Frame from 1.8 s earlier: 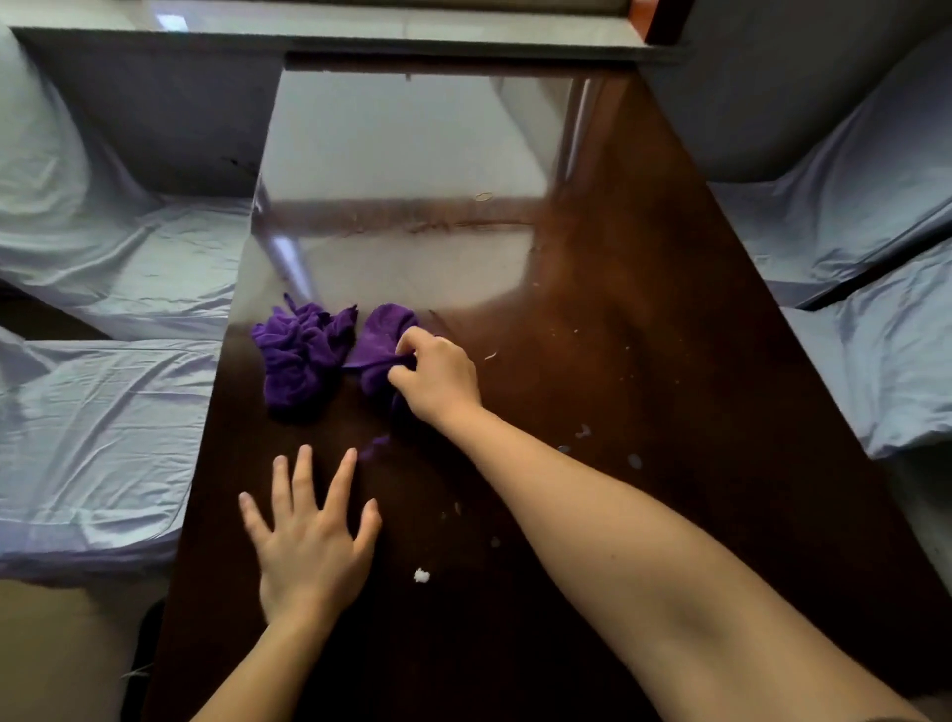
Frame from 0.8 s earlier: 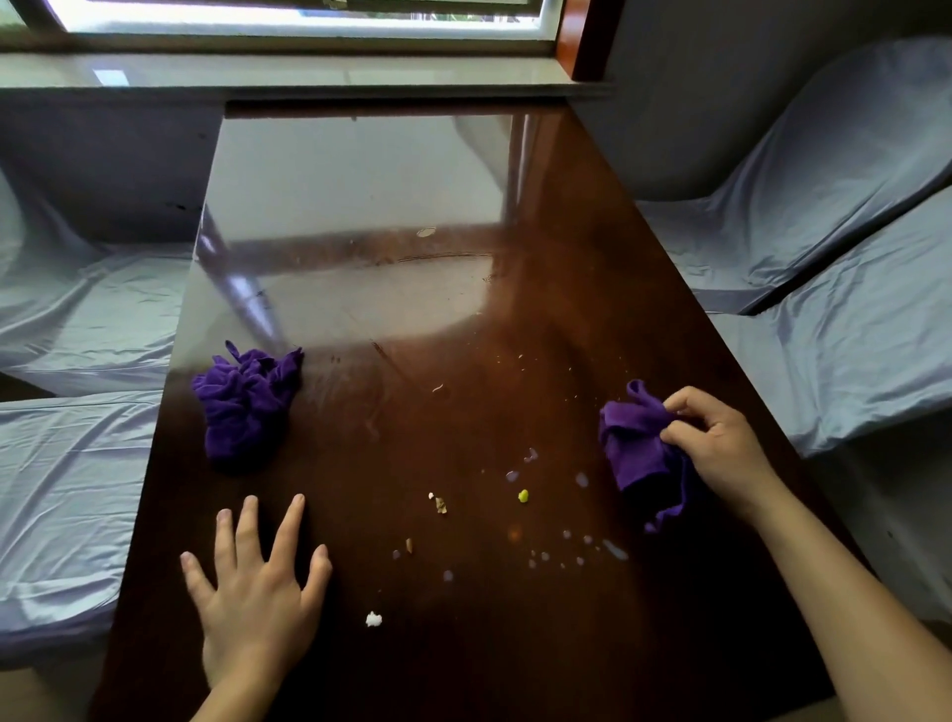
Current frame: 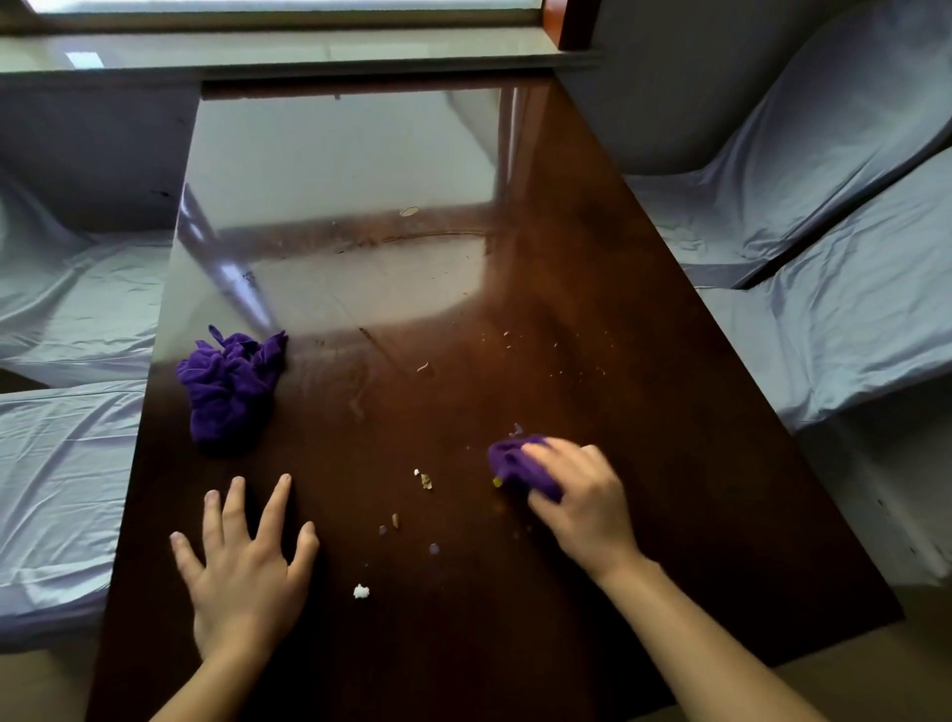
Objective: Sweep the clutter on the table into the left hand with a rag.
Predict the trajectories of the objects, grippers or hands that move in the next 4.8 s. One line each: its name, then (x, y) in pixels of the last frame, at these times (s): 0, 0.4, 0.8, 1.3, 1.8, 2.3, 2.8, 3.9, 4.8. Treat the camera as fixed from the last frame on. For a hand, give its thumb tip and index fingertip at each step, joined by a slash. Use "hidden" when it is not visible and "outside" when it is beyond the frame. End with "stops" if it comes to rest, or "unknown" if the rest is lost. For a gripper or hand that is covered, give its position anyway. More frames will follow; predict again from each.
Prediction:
purple rag with a loose thread: (525, 466) (617, 516) (528, 474) (450, 477) (431, 428) (511, 445) (376, 536) (412, 568) (249, 608)
small pile of food scraps: (421, 506) (416, 512) (416, 512) (396, 518) (388, 540) (388, 540) (342, 571) (298, 599) (210, 664)
left hand: (308, 530)/(280, 481) (307, 530)/(277, 483) (308, 530)/(279, 482) (292, 528)/(278, 488) (284, 528)/(277, 490) (283, 528)/(277, 491) (236, 533)/(250, 505) (79, 609)/(110, 574) (13, 655)/(92, 608)
right hand: (534, 492)/(532, 442) (609, 556)/(625, 511) (525, 501)/(533, 454) (455, 506)/(449, 462) (435, 454)/(435, 416) (508, 466)/(511, 432) (378, 557)/(382, 511) (394, 605)/(417, 560) (253, 637)/(253, 587)

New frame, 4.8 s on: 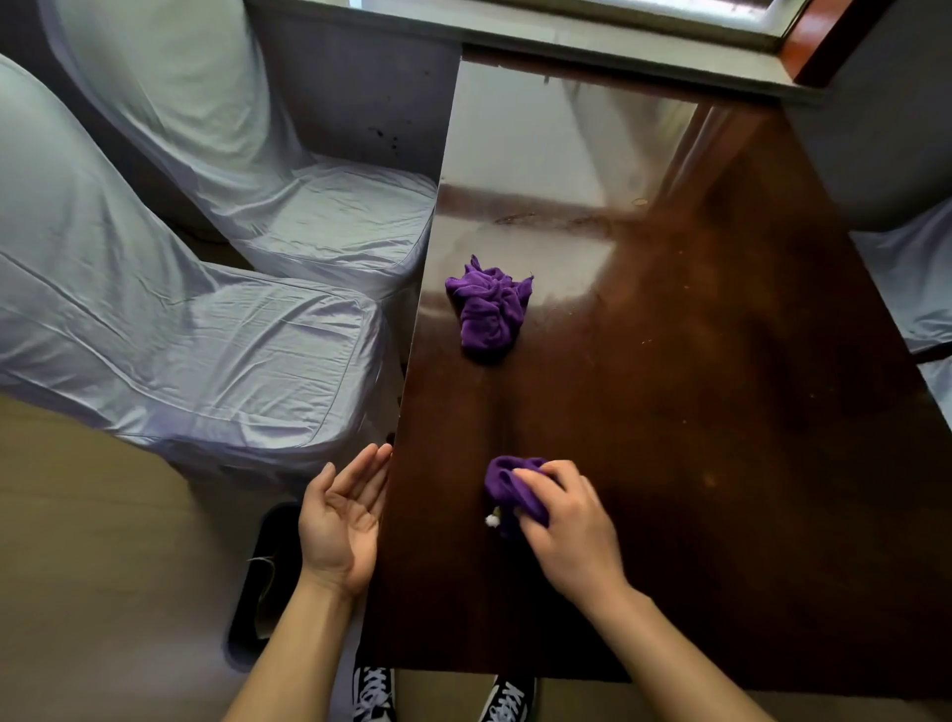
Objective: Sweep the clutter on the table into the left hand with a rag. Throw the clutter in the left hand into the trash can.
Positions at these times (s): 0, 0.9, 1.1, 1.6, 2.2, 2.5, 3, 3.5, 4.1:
purple rag with a loose thread: (515, 488) (464, 534) (553, 512) (480, 497) (392, 518) (394, 501) (413, 511) (352, 536) (378, 536)
small pile of food scraps: (495, 518) (434, 508) (420, 510) (420, 510) (361, 517) (334, 521) (283, 563) (275, 548) (220, 605)
left hand: (339, 463)/(381, 449) (341, 470)/(382, 454) (345, 469)/(382, 455) (347, 473)/(385, 460) (348, 476)/(385, 461) (351, 482)/(384, 467) (308, 520)/(341, 501) (309, 498)/(344, 478) (242, 559)/(277, 534)
right hand: (517, 511)/(518, 474) (473, 537)/(492, 513) (546, 513)/(563, 492) (482, 496)/(484, 474) (390, 523)/(399, 490) (401, 500)/(401, 475) (416, 508)/(414, 483) (359, 536)/(347, 509) (379, 525)/(376, 503)

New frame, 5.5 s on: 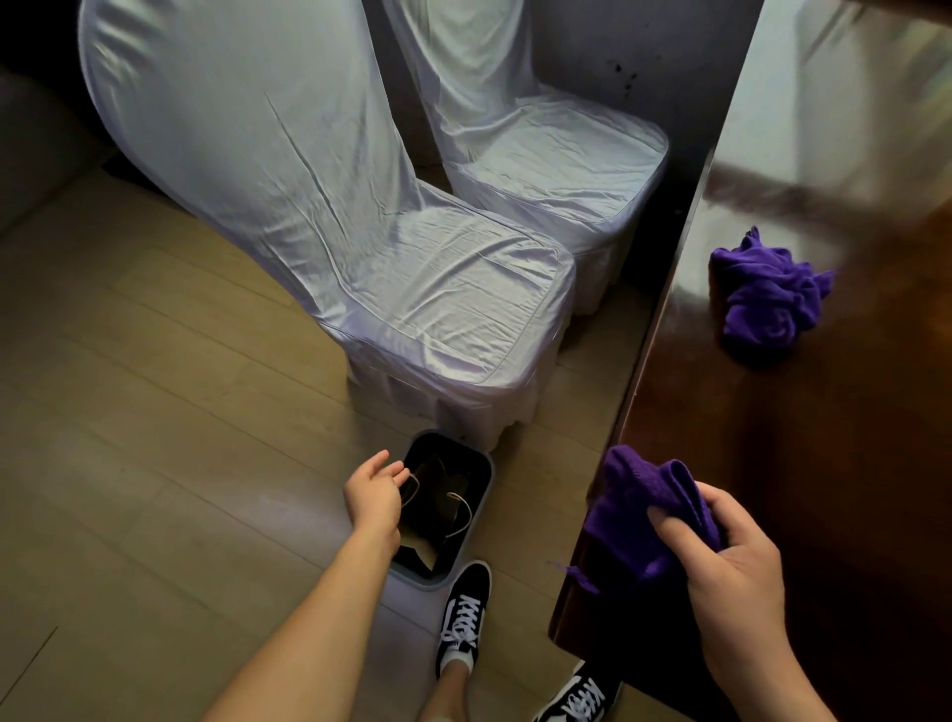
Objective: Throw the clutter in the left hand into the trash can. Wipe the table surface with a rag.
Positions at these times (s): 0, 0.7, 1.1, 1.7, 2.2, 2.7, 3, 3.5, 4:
purple rag with a loose thread: (646, 518) (856, 430) (796, 366) (823, 314) (859, 323) stops
crumpled purple rag: (769, 293) (769, 293) (769, 293) (769, 293) (705, 269) outside outside outside outside
left hand: (388, 486)/(386, 460) (630, 418)/(671, 380) (821, 376)/(746, 337) (732, 384)/(709, 340) (724, 393)/(687, 355) (748, 392)/(705, 345) (790, 426)/(763, 371) outside (947, 457)/(947, 397)
right hand: (659, 515)/(667, 486) (896, 433)/(910, 405) (800, 381)/(810, 354) (877, 292)/(896, 273) (713, 281)/(740, 269) outside (944, 643)/outside outside outside

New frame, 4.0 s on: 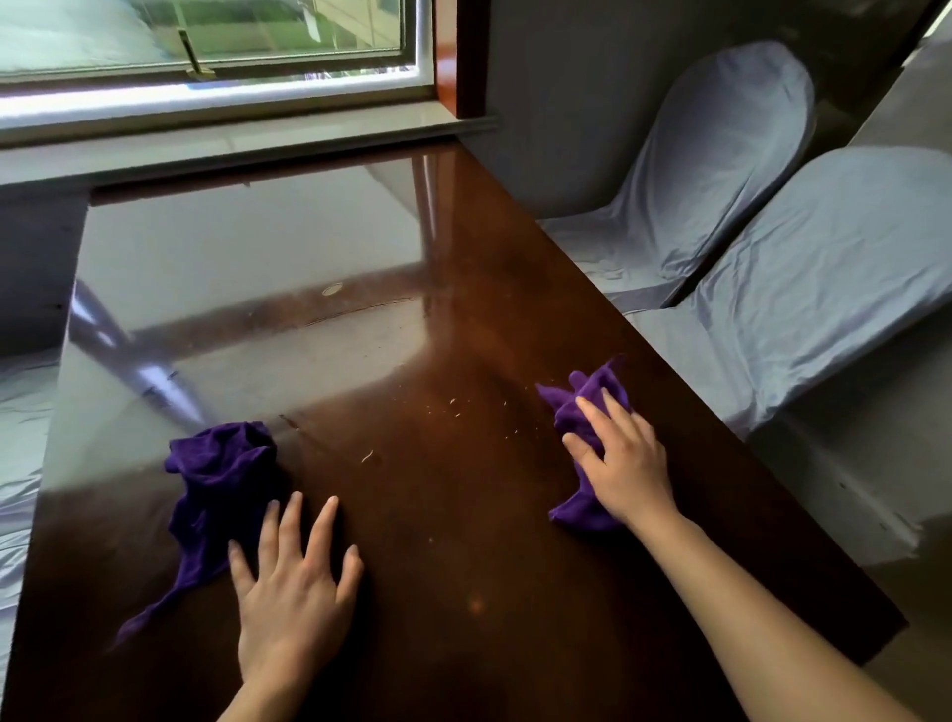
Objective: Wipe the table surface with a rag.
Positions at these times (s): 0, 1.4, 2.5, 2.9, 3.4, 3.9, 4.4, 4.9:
crumpled purple rag: (591, 439) (595, 378) (507, 468) (473, 399) (481, 431) (409, 439) (404, 371) (279, 378)
left hand: (353, 543)/(327, 492) (356, 550)/(333, 502) (352, 559)/(330, 514) (352, 558)/(331, 510) (352, 556)/(331, 510) (356, 554)/(330, 507) (357, 558)/(331, 511) (359, 562)/(333, 511)
right hand: (564, 444)/(582, 405) (577, 364)/(573, 356) (503, 479)/(494, 458) (464, 409)/(456, 394) (467, 418)/(464, 401) (407, 488)/(391, 456) (378, 373)/(377, 360) (249, 337)/(242, 336)

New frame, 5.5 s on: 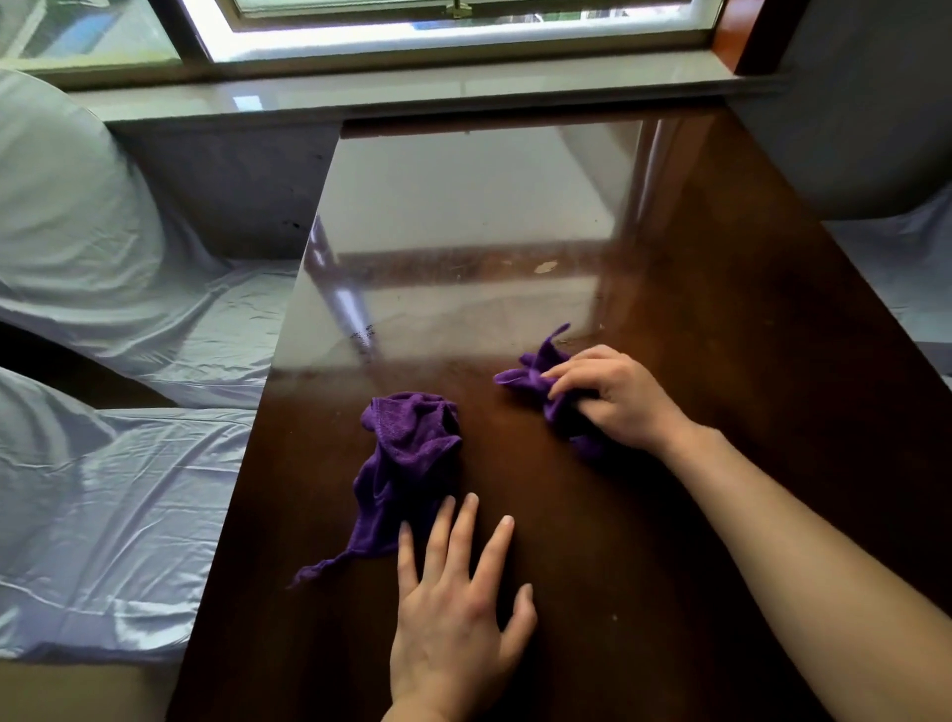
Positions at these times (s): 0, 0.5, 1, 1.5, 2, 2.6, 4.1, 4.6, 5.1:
crumpled purple rag: (555, 390) (637, 455) (679, 341) (506, 375) (412, 355) (503, 401) (445, 369) (614, 531) (783, 647)
left hand: (524, 600)/(505, 526) (526, 599)/(505, 525) (525, 602)/(507, 524) (521, 602)/(506, 526) (520, 599)/(504, 524) (523, 596)/(504, 525) (500, 585)/(482, 524) (509, 581)/(491, 514) (548, 712)/(556, 621)
right hand: (579, 399)/(553, 394) (646, 409)/(654, 362) (697, 331)/(703, 311) (534, 383)/(526, 374) (412, 364)/(407, 354) (515, 419)/(506, 416) (458, 401)/(454, 388) (596, 570)/(613, 542) (728, 686)/(748, 644)

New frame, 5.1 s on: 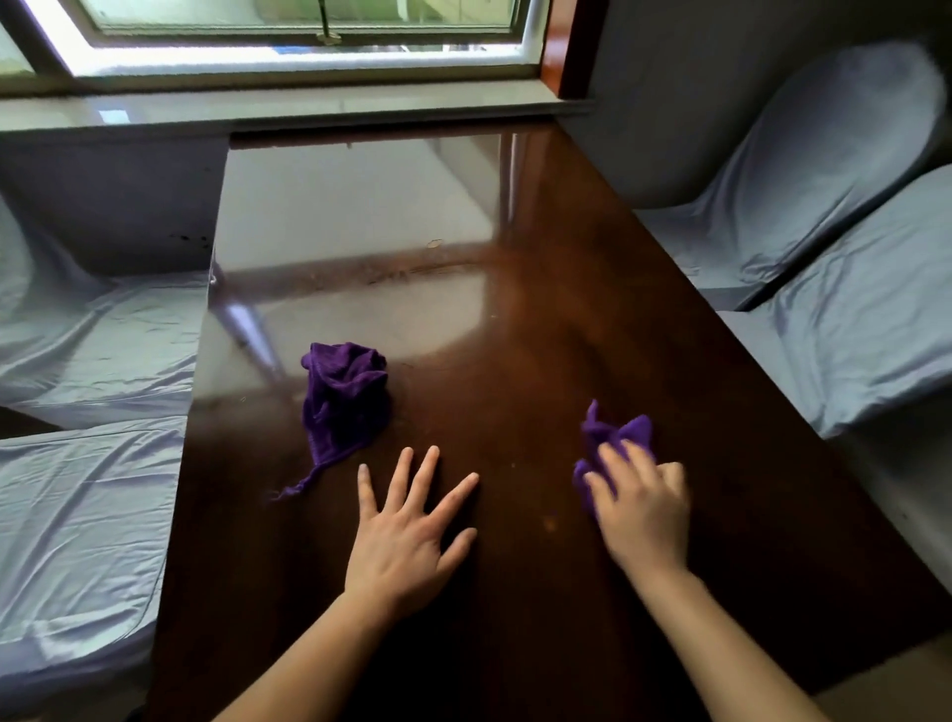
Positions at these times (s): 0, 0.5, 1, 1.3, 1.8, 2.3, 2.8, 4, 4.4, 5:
purple rag with a loose thread: (345, 397) (345, 397) (345, 397) (345, 397) (345, 397) (354, 380) (344, 372) stops
crumpled purple rag: (611, 451) (723, 444) (420, 481) (346, 492) (229, 467) (241, 391) (233, 315) (337, 315) (336, 314) (387, 463)
left hand: (471, 527)/(469, 472) (420, 548)/(419, 488) (301, 572)/(294, 516) (253, 533)/(247, 483) (235, 541)/(232, 502) (238, 540)/(220, 499) (245, 539)/(225, 495) (240, 542)/(222, 503) stops
right hand: (583, 484)/(594, 459) (719, 452)/(733, 433) (440, 490)/(437, 458) (337, 539)/(334, 507) (260, 475)/(250, 450) (254, 390)/(249, 377) (225, 344)/(229, 339) (338, 325)/(332, 316) (354, 318)/(345, 308) (382, 488)/(380, 465)

